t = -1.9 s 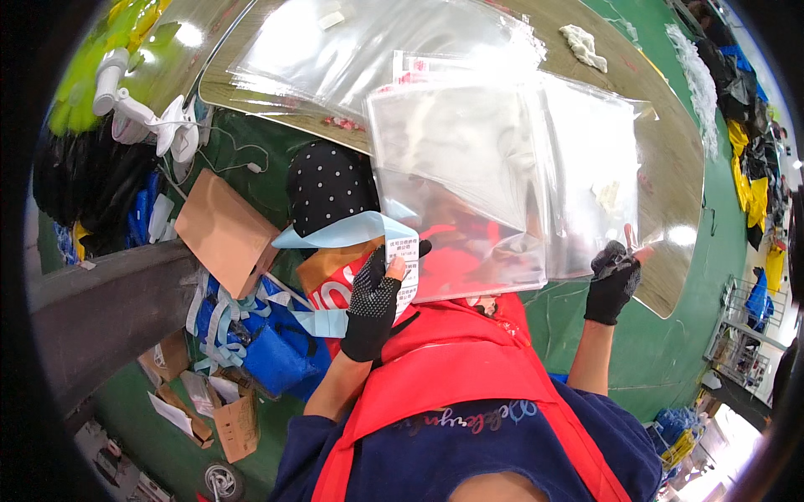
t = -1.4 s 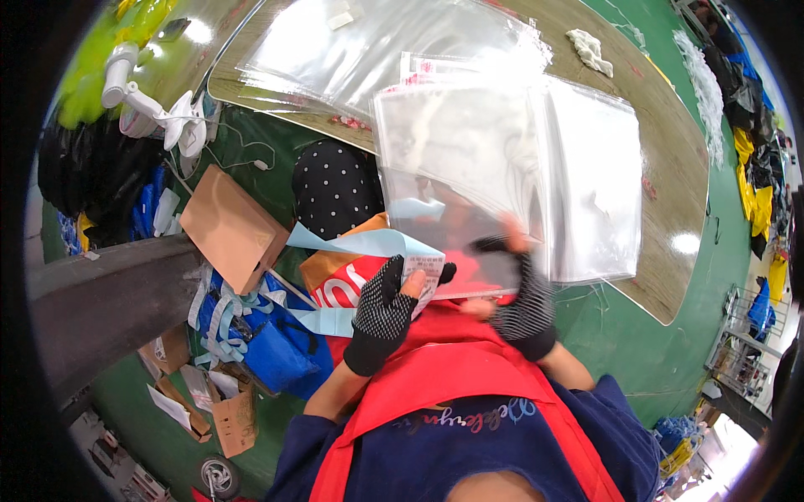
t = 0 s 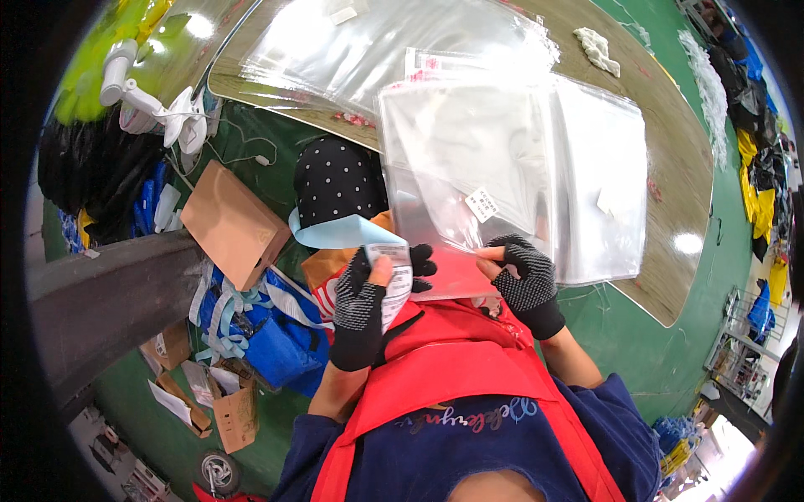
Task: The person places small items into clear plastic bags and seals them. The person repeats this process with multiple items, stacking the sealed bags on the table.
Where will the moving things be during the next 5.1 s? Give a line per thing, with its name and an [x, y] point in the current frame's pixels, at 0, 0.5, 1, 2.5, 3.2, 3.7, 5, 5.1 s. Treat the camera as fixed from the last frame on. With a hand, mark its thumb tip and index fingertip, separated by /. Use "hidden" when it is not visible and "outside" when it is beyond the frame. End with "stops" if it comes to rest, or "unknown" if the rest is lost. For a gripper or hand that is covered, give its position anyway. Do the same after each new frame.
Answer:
strip of white labels on blue backing: [383, 248] [404, 239] [408, 264] [202, 348] [421, 233] [411, 256] [373, 240] [398, 243]
clear plastic bag: [470, 186] [590, 186] [598, 183] [598, 183] hidden hidden hidden hidden
clear plastic bag: hidden [467, 187] [467, 187] [468, 189] [597, 186] stops
left hand: [384, 260]/[403, 242] [411, 254]/[422, 242] [415, 296]/[414, 281] [190, 362]/[194, 348] [423, 251]/[435, 248] [409, 302]/[404, 284] [370, 252]/[387, 239] [396, 252]/[408, 239]
right hand: [485, 261]/[481, 256] [661, 261]/[673, 258] [428, 290]/[428, 259] [464, 262]/[472, 243] [668, 289]/[686, 282] [430, 286]/[428, 262] [479, 262]/[478, 254] [485, 267]/[485, 258]

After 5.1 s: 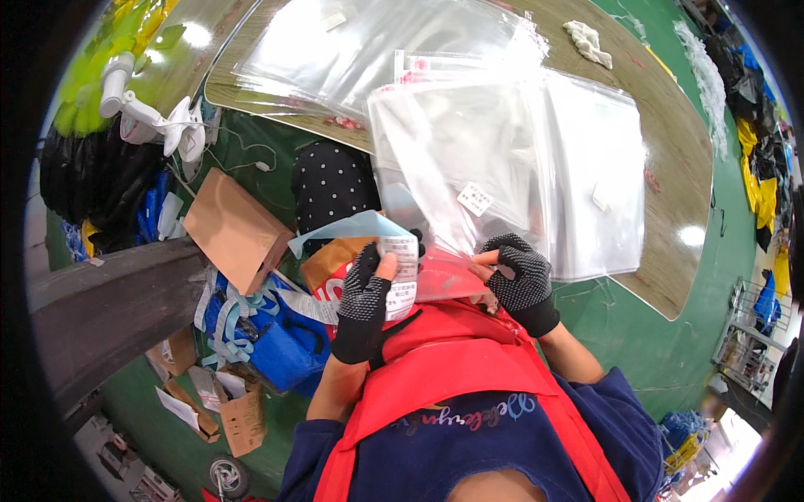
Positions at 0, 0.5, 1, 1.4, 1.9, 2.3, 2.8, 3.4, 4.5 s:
strip of white labels on blue backing: [392, 243] [399, 246] [428, 226] [422, 241] [386, 262] [389, 274] [136, 379] [422, 235] [413, 255]
clear plastic bag: [462, 186] [461, 186] [465, 185] [594, 178] [594, 178] [594, 178] [594, 178] [594, 178] hidden
clear plastic bag: hidden hidden hidden [457, 186] [457, 186] [457, 186] [457, 186] [460, 182] [588, 175]
left hand: [390, 252]/[402, 239] [398, 256]/[413, 239] [431, 258]/[426, 240] [419, 266]/[419, 262] [397, 305]/[389, 286] [398, 304]/[392, 289] [148, 394]/[146, 391] [422, 251]/[436, 239] [399, 298]/[401, 288]
right hand: [480, 264]/[480, 256] [487, 267]/[503, 261] [501, 252]/[499, 257] [507, 262]/[543, 227] [405, 291]/[409, 274] [424, 270]/[430, 263] [456, 264]/[466, 235] [457, 323]/[467, 242] [463, 230]/[471, 223]

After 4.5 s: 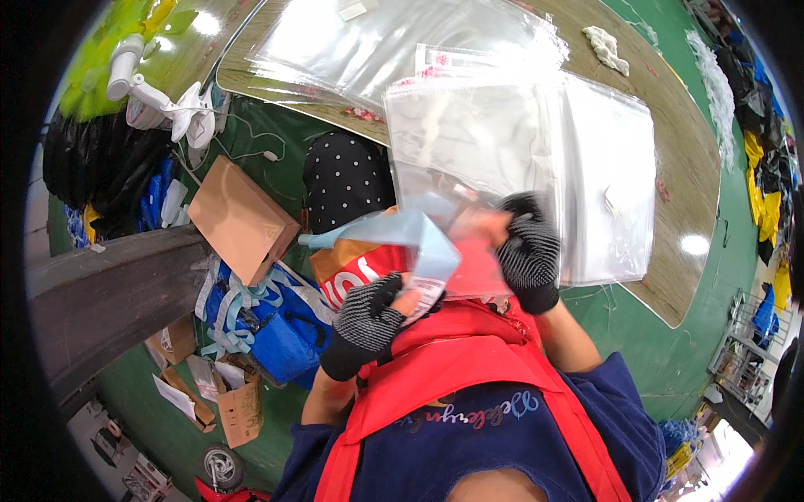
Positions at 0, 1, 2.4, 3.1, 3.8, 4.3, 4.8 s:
strip of white labels on blue backing: [430, 251] [403, 246] [363, 277] [392, 249] [379, 234] [362, 229] [391, 265]
clear plastic bag: [475, 186] [609, 187] [608, 184] [608, 184] hidden hidden hidden
clear plastic bag: hidden [475, 189] [475, 189] [468, 190] [607, 181] stops
left hand: [414, 294]/[415, 284] [401, 258]/[414, 248] [357, 284]/[360, 272] [388, 258]/[387, 249] [377, 242]/[387, 233] [382, 280]/[382, 264] [399, 304]/[394, 288]
right hand: [481, 228]/[489, 222] [671, 261]/[689, 267] [478, 267]/[491, 249] [536, 238]/[532, 234] [604, 51]/[608, 55] [384, 265]/[379, 234] [431, 266]/[428, 258]

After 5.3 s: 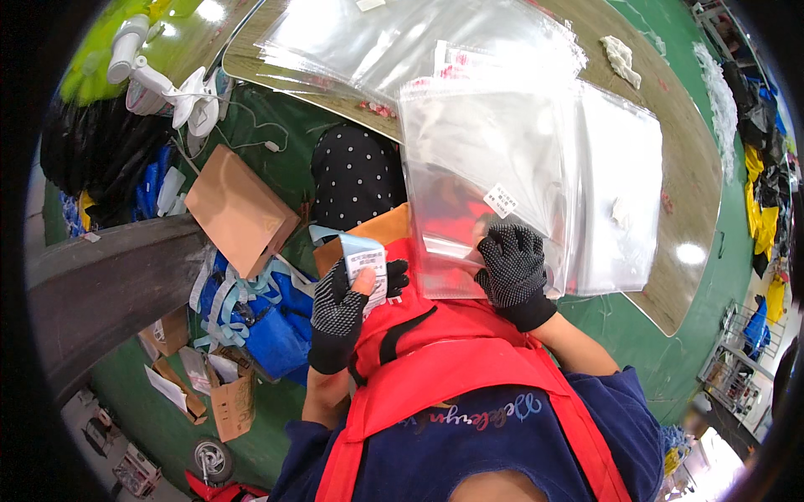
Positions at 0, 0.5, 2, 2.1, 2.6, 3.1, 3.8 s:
strip of white labels on blue backing: [361, 255] [406, 249] [362, 261] [367, 262] [403, 247] [405, 248] [383, 235]
clear plastic bag: [486, 188] [483, 190] [616, 194] [616, 194] [616, 194] [616, 194] hidden
clear plastic bag: hidden hidden [484, 192] [484, 192] [484, 194] [483, 193] [617, 197]
left hand: [367, 271]/[381, 255] [414, 269]/[414, 255] [357, 273]/[372, 271] [362, 272]/[378, 269] [404, 269]/[393, 257] [402, 267]/[391, 253] [373, 256]/[363, 241]
right hand: [469, 263]/[479, 239] [500, 256]/[501, 248] [492, 243]/[499, 221] [476, 263]/[489, 238] [481, 271]/[486, 254] [474, 270]/[485, 253] [654, 268]/[648, 255]

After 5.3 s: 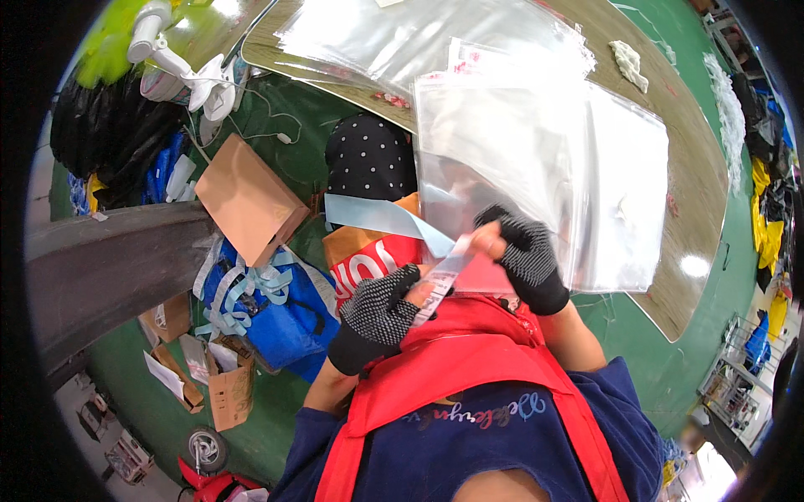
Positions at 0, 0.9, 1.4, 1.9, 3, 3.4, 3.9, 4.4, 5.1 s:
strip of white labels on blue backing: [435, 246] [409, 236] [434, 224] [437, 232] [424, 224] [416, 224] [441, 206] [445, 236] [423, 248]
clear plastic bag: [498, 183] [497, 189] [628, 198] [629, 194] hidden hidden hidden hidden hidden
clear plastic bag: hidden hidden [499, 186] [499, 186] [585, 195] [632, 196] hidden hidden hidden
clear plastic bag: hidden hidden hidden hidden [494, 184] [497, 187] [509, 188] [632, 195] [632, 195]
left hand: [427, 288]/[420, 273] [406, 245]/[422, 227] [432, 240]/[442, 228] [440, 278]/[440, 266] [436, 246]/[429, 232] [416, 240]/[428, 225] [441, 231]/[443, 216] [450, 270]/[451, 257] [428, 298]/[421, 282]
right hand: [476, 246]/[473, 242] [508, 256]/[508, 245] [658, 272]/[650, 259] [454, 262]/[456, 236] [607, 237]/[598, 238] [572, 253]/[562, 251] [593, 235]/[576, 234] [476, 253]/[490, 219] [450, 283]/[447, 262]

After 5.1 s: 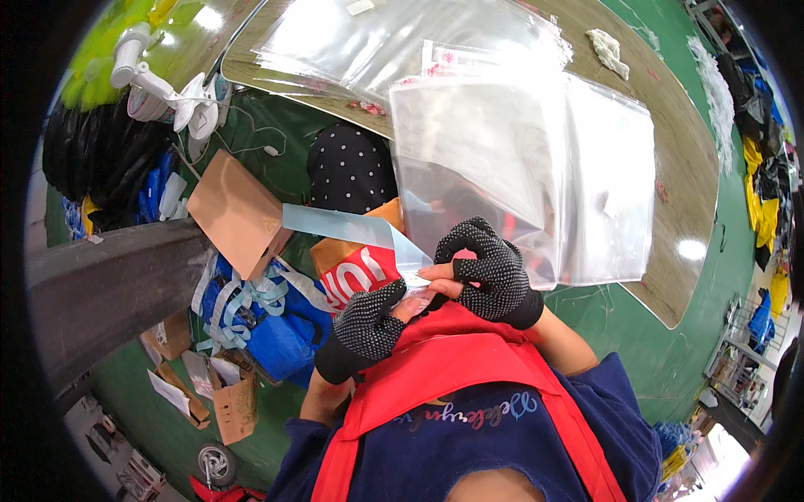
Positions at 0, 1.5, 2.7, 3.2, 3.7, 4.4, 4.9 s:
strip of white labels on blue backing: [404, 254] [407, 231] [338, 231] [416, 234] [420, 245] [357, 253] [388, 242]
clear plastic bag: hidden [475, 183] [472, 184] [606, 183] stops
clear plastic bag: hidden hidden hidden [473, 186] [473, 186] [473, 186] [494, 187]
left hand: [413, 302]/[406, 287] [411, 295]/[398, 275] [333, 238]/[361, 241] [419, 250]/[432, 245] [427, 287]/[422, 275] [353, 267]/[361, 250] [387, 261]/[398, 253]
right hand: [433, 286]/[428, 266] [421, 268]/[421, 248] [464, 264]/[475, 248] [649, 253]/[661, 247] [439, 272]/[444, 248] [472, 273]/[486, 259] [557, 241]/[550, 243]

